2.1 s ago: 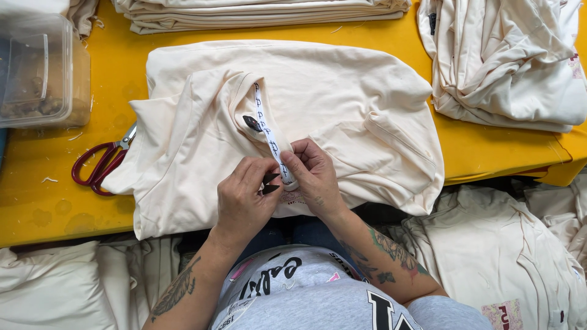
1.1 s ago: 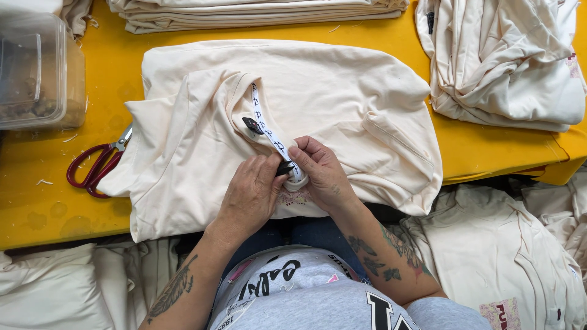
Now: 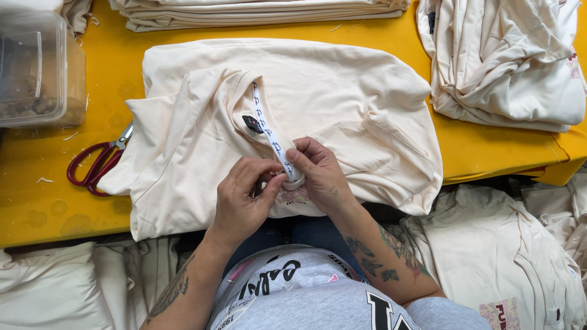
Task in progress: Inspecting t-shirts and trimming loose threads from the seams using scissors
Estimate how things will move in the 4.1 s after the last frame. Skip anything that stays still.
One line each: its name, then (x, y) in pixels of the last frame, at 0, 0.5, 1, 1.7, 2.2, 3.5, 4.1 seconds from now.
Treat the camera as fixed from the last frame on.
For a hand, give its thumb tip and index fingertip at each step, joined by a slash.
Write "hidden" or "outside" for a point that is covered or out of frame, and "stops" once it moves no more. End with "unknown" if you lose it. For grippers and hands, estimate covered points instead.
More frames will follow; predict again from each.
pink thread snips: (260, 186) (250, 177) (241, 169) (232, 163) (261, 189) (272, 177) (273, 179)
left hand: (287, 175)/(282, 166) (297, 199)/(298, 195) (264, 159)/(263, 160) (258, 148)/(252, 144) (277, 179)/(277, 173) (259, 178)/(278, 156) (261, 181)/(277, 165)
right hand: (289, 150)/(288, 152) (293, 145)/(290, 148) (287, 169)/(280, 142) (292, 173)/(296, 148) (286, 174)/(294, 147) (278, 179)/(278, 172) (277, 180)/(276, 174)

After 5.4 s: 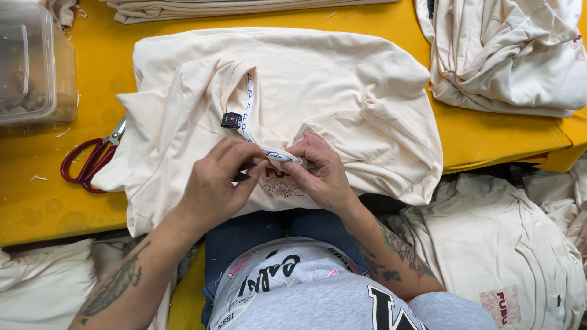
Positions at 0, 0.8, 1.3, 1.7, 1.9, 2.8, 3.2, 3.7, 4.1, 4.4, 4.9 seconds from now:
pink thread snips: (242, 173) (243, 135) (269, 162) (268, 170) (263, 171) (265, 171) (261, 169) (265, 157) (285, 161) stops
left hand: (268, 166)/(268, 150) (274, 134)/(276, 119) (295, 155)/(292, 149) (294, 160)/(292, 154) (290, 160)/(288, 157) (283, 164)/(284, 165) (282, 163)/(281, 165) (275, 163)/(276, 138) (288, 169)/(291, 145) stops
right hand: (281, 164)/(281, 157) (313, 139)/(302, 155) (309, 139)/(298, 149) (302, 144)/(295, 156) (301, 146)/(295, 159) (289, 151)/(289, 163) (290, 153)/(290, 165) (299, 145)/(294, 159) (300, 146)/(295, 160) (298, 148)/(294, 162) (302, 146)/(297, 162)

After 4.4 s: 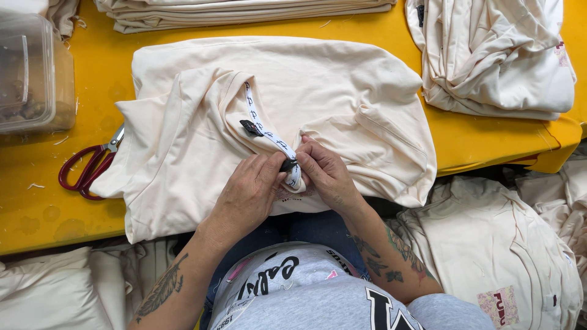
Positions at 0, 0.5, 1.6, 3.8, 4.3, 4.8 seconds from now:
cream FUBU t-shirt: (273, 129) (274, 128) (268, 128) (219, 177) outside outside
pink thread snips: (283, 166) (284, 165) (211, 140) hidden hidden (70, 143)
left hand: (286, 173)/(289, 152) (286, 172)/(291, 151) (223, 137)/(219, 120) outside unknown
right hand: (295, 153)/(292, 166) (299, 150)/(294, 166) (256, 105)/(263, 81) unknown

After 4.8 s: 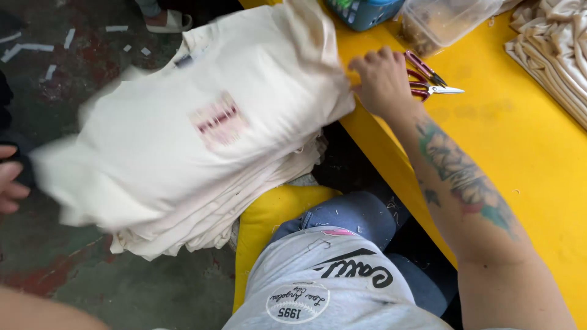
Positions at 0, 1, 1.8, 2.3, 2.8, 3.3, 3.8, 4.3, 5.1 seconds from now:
cream FUBU t-shirt: (197, 124) (199, 140) (204, 137) (206, 112) (211, 137) (207, 141) (203, 139) (378, 105) (378, 105)
left hand: (27, 157)/(27, 144) (221, 142)/(226, 136) (126, 109)/(123, 104) (75, 121)/(72, 113) (268, 169)/(268, 150) (266, 162)/(268, 167) (180, 86)/(177, 74) (406, 134)/(413, 131) (492, 225)/(501, 224)
right hand: (356, 73)/(352, 65) (301, 97)/(295, 95) (306, 130)/(291, 124) outside (300, 183)/(310, 157) (293, 180)/(299, 161) (328, 86)/(324, 68) (561, 258)/(554, 226) outside

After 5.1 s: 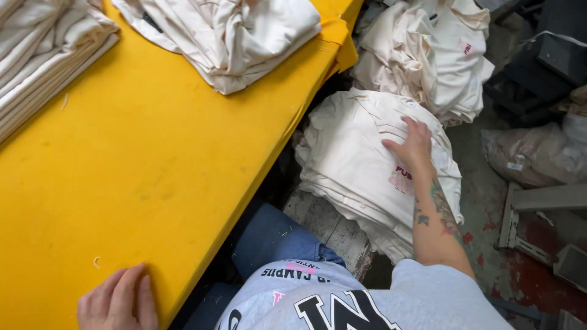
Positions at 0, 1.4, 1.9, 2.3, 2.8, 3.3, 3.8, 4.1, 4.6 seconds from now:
cream FUBU t-shirt: (381, 165) (7, 226) (82, 189) (32, 170) (38, 172) (39, 181) (17, 191) (14, 193) (11, 198)
crumpled bundle of cream t-shirts: (229, 27) (229, 27) (229, 27) (229, 27) (241, 8) (244, 17) stops
left hand: (143, 271)/(138, 263) outside outside outside outside outside outside outside outside
right hand: (386, 140)/(401, 120) (193, 57)/outside (231, 115)/(247, 100) (188, 80)/(185, 52) (249, 79)/(244, 73) (232, 93)/(236, 91) (212, 107)/(217, 90) (184, 175)/(183, 171) (176, 251)/(143, 222)

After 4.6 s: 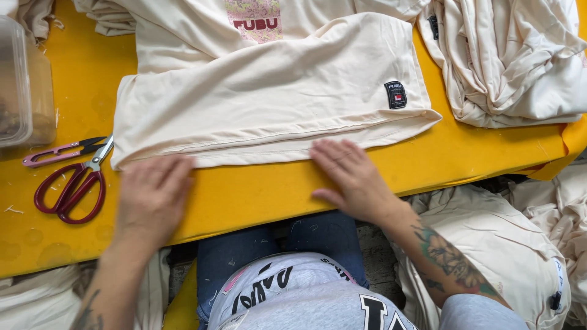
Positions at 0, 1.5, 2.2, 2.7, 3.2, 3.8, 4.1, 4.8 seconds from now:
cream FUBU t-shirt: (266, 73) (266, 73) (253, 75) (270, 66) (286, 35) (260, 42) (265, 41) (273, 40)
red-handled scissors: (79, 183) (79, 183) (79, 183) (79, 183) (79, 183) (79, 183) (79, 183) (63, 190)
left hand: (186, 179)/(192, 163) (199, 183)/(201, 169) (124, 188)/(123, 180) (120, 152)/(114, 149) (59, 142)/(47, 128) (117, 154)/(109, 138) (141, 173)/(135, 158) (58, 221)/(45, 203)
right hand: (310, 191)/(310, 153) (409, 200)/(412, 205) (397, 142)/(407, 128) (452, 110)/(455, 111) (509, 8)/outside (229, 135)/(216, 129) (176, 130)/(181, 122) (196, 117)/(200, 112)

